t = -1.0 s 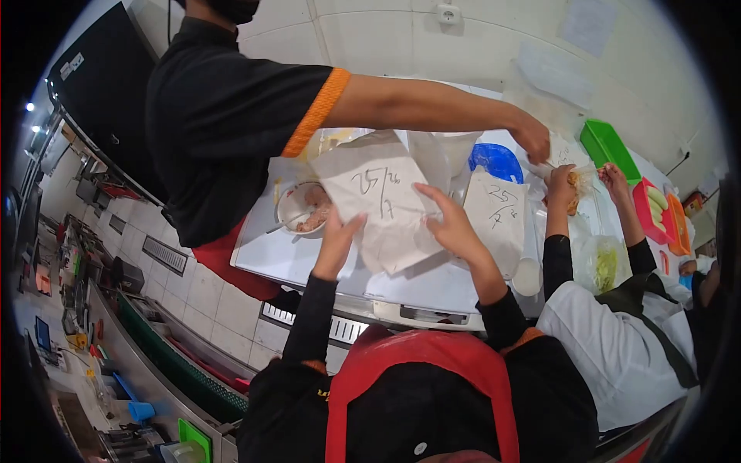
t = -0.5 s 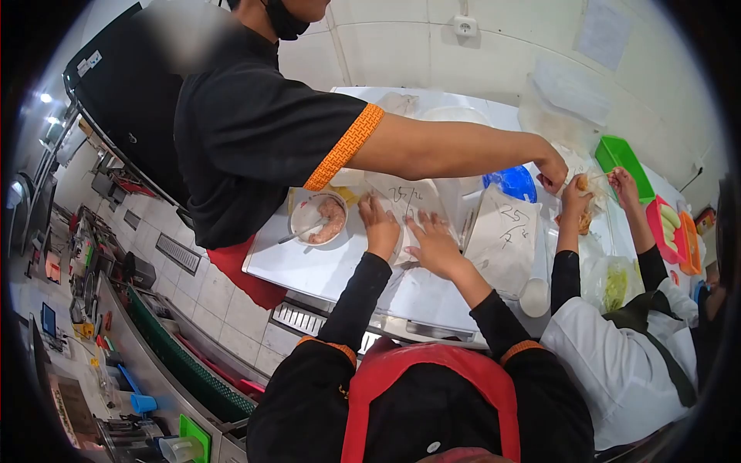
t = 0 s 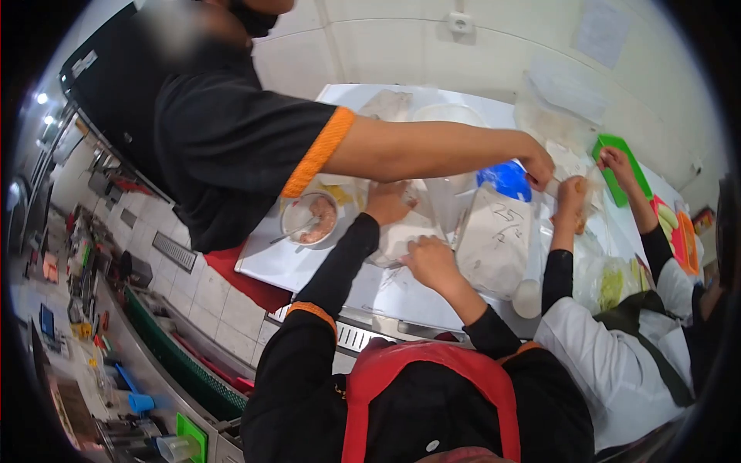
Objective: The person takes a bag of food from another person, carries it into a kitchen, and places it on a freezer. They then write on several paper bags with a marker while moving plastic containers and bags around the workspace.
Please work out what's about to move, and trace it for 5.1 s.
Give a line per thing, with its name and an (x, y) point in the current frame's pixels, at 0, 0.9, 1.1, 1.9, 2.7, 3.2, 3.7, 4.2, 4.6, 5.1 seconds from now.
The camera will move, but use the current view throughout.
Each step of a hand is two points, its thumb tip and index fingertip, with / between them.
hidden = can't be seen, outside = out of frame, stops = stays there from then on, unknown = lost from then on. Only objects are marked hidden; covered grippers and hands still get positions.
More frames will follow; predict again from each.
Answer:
translucent rectangular lid: (446, 203) (412, 164) (416, 184) (389, 215) (395, 214) (393, 209) (392, 230) (398, 233) (398, 241) (400, 246)
left hand: (414, 202)/(407, 181) (365, 216)/(362, 198) (349, 223)/(353, 213) (365, 224)/(362, 209) (360, 213)/(356, 207) (358, 206)/(355, 197) (359, 199)/(361, 194) (374, 180)/(372, 182) (383, 185)/(379, 188) (385, 181)/(379, 192)
right hand: (403, 262)/(412, 251) (443, 188)/(445, 171) (452, 218)/(451, 200) (439, 220)/(441, 200) (436, 221)/(437, 213) (435, 225)/(436, 216) (425, 216)/(429, 197) (416, 178)/(417, 181) (404, 176)/(409, 183) (408, 177)/(410, 188)

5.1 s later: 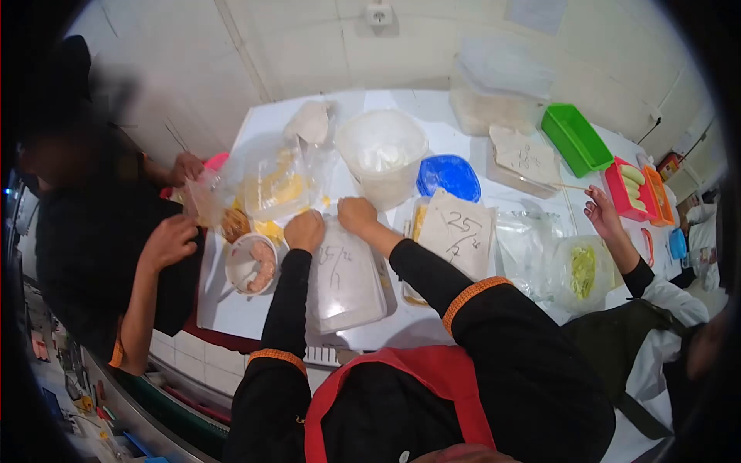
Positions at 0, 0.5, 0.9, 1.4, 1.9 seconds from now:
translucent rectangular lid: hidden hidden (511, 95) (515, 97) (605, 100)
empty clear plastic container: (506, 67) (506, 67) (506, 67) (523, 64) (520, 67)
left hand: (316, 213)/(313, 224) (350, 203)/(347, 202) (494, 81)/(496, 55) (506, 66)/(495, 59) (503, 69)/(493, 59)
right hand: (339, 203)/(345, 213) (496, 125)/(485, 117) (551, 99)/(549, 103) (556, 94)/(555, 97) (643, 115)/(640, 112)

